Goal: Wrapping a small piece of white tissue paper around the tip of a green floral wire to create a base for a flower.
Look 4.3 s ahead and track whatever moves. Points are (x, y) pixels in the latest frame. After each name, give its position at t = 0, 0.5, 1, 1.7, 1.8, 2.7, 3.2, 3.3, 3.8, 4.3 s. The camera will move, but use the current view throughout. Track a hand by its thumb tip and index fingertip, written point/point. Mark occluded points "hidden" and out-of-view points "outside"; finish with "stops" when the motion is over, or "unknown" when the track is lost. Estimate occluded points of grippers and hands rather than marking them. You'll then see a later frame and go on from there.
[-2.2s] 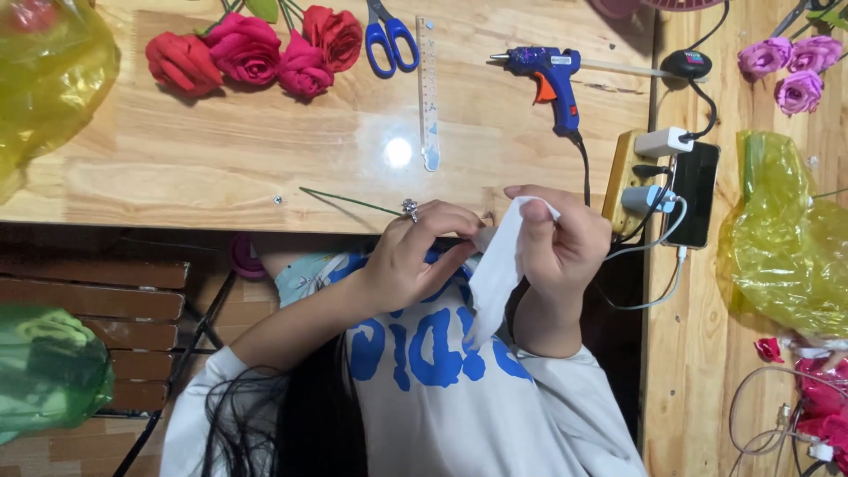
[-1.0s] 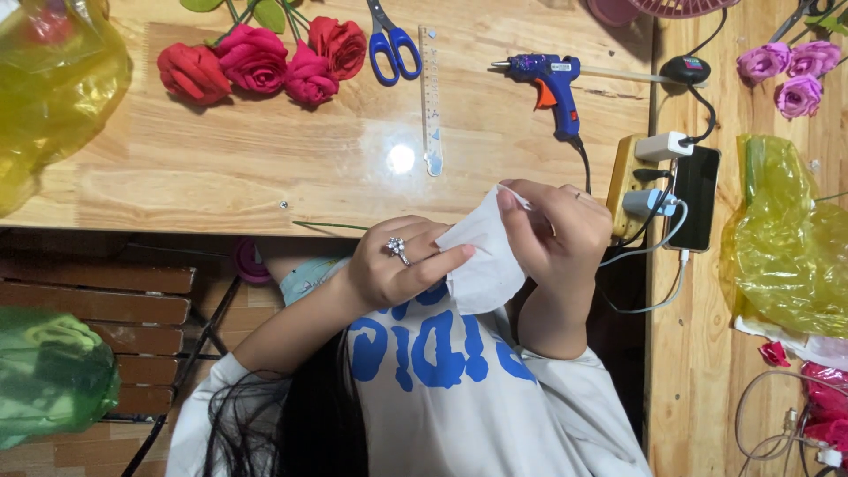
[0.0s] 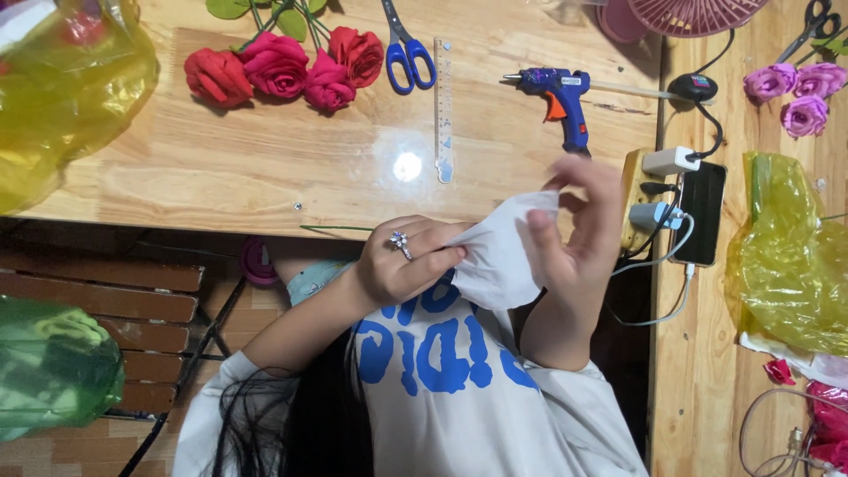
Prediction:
green floral wire: (368, 229) (364, 238) (366, 247) (361, 242) (362, 241) (367, 239) (367, 240) (368, 242) (368, 244) (394, 200)
white tissue paper: (504, 254) (490, 262) (490, 296) (531, 273) (576, 275) (497, 256) (481, 264) (472, 266) (465, 258) (479, 250)
left hand: (463, 250)/(461, 254) (476, 251)/(470, 258) (467, 261)/(497, 262) (464, 266)/(480, 242) (465, 259)/(473, 239) (453, 257)/(494, 270) (456, 255)/(480, 250) (454, 255)/(475, 249) (457, 261)/(458, 242) (490, 270)/(435, 207)
right hand: (546, 203)/(559, 180) (498, 256)/(511, 245) (501, 276)/(512, 230) (601, 247)/(577, 257) (623, 245)/(593, 252) (501, 228)/(504, 220) (491, 259)/(496, 241) (497, 272)/(489, 242) (467, 275)/(475, 242) (493, 277)/(505, 226)

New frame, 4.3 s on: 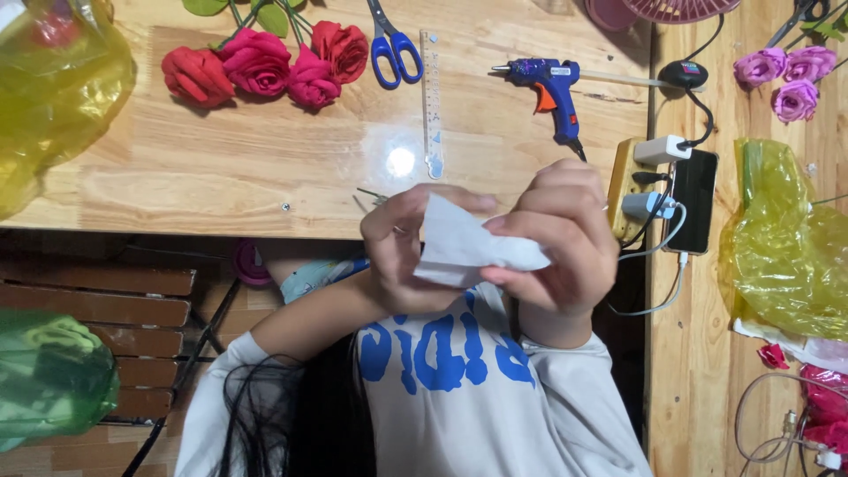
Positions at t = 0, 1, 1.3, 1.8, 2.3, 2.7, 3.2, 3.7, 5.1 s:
green floral wire: (379, 197) hidden hidden hidden (440, 242) (460, 238) (481, 252) (518, 273) (567, 191)
white tissue paper: (466, 246) (475, 208) (476, 177) (446, 258) (409, 240) (425, 229) (442, 248) (439, 284) (444, 257)
left hand: (479, 266)/(420, 204) (510, 221)/(510, 202) (510, 182)/(518, 164) (481, 268)/(487, 257) (382, 207)/(420, 234) (404, 210)/(431, 202) (428, 245)/(432, 236) (430, 289)/(436, 278) (435, 265)/(430, 240)
right hand: (480, 273)/(492, 221) (488, 212)/(465, 163) (479, 204)/(465, 166) (473, 266)/(460, 262) (447, 239)/(429, 248) (465, 240)/(448, 236) (483, 249)/(464, 250) (484, 267)/(470, 272) (491, 316)/(491, 294)

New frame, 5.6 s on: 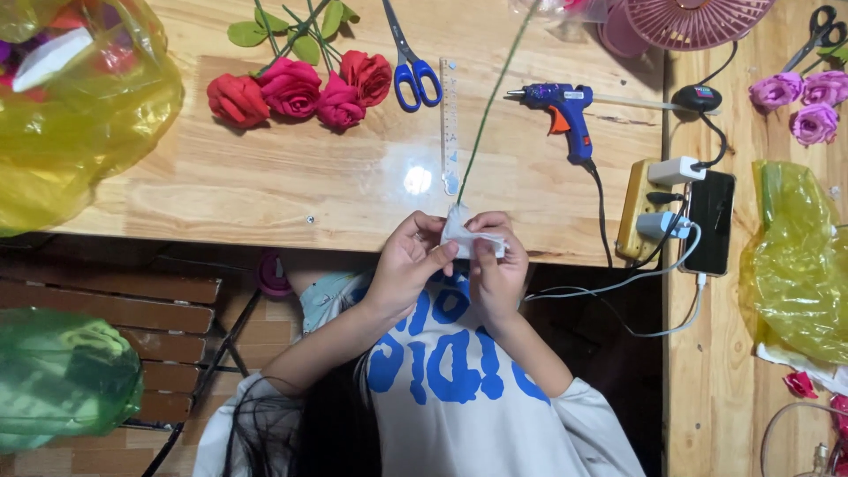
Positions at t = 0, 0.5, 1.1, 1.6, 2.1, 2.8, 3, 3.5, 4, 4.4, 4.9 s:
green floral wire: (493, 98) (478, 110) (501, 121) (518, 125) (497, 126) (448, 123) (439, 123) (405, 122) (365, 132) (351, 136) (330, 153)
white tissue paper: (466, 237) (467, 238) (472, 248) (473, 249) (462, 253) (455, 234) (454, 236) (452, 238) (451, 259) (458, 261) (461, 268)
left hand: (458, 244)/(444, 232) (461, 245)/(457, 229) (467, 261)/(474, 241) (465, 261)/(464, 248) (454, 248)/(450, 247) (444, 236)/(451, 238) (442, 237)/(449, 237) (445, 245)/(446, 240) (443, 254)/(437, 236) (444, 249)/(448, 242) (446, 256)/(448, 251)
right hand: (480, 236)/(470, 236) (472, 233)/(472, 232) (476, 236)/(486, 214) (470, 236)/(476, 244) (465, 243)/(469, 244) (450, 244)/(454, 229) (450, 245)/(454, 232) (449, 248)/(450, 236) (446, 267)/(446, 254) (466, 257)/(479, 230) (451, 304)/(460, 268)

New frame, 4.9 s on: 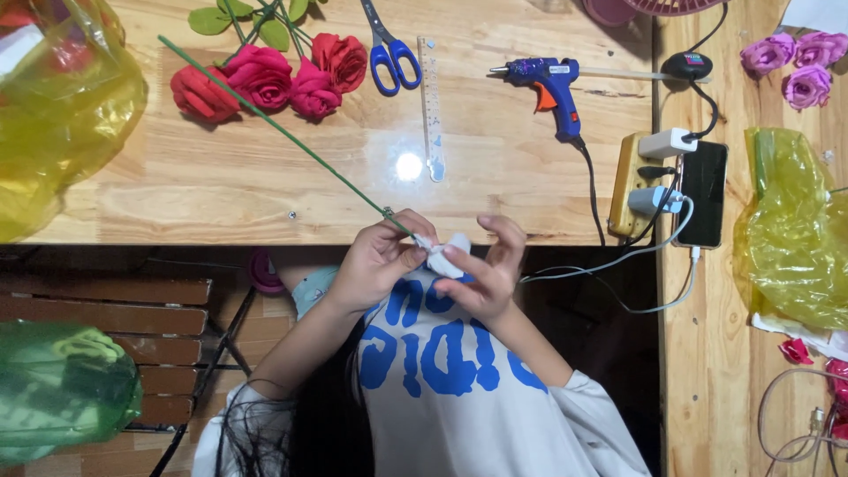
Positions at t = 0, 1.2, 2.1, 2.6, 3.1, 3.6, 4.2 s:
green floral wire: (299, 143) (315, 148) (330, 146) (388, 160) (326, 259) (327, 284) (328, 298)
white tissue paper: (445, 256) (429, 238) (441, 266) (448, 286) (457, 266) (454, 254) (453, 251)
left hand: (429, 245)/(431, 239) (419, 228)/(411, 222) (435, 257)/(423, 251) (443, 269)/(446, 238) (453, 274)/(440, 263) (443, 259)/(436, 257) (447, 259)/(442, 258)
right hand: (437, 293)/(445, 256) (441, 269)/(455, 234) (430, 271)/(442, 258) (438, 295)/(428, 291) (460, 290)/(441, 257) (478, 276)/(443, 234) (458, 269)/(459, 257)

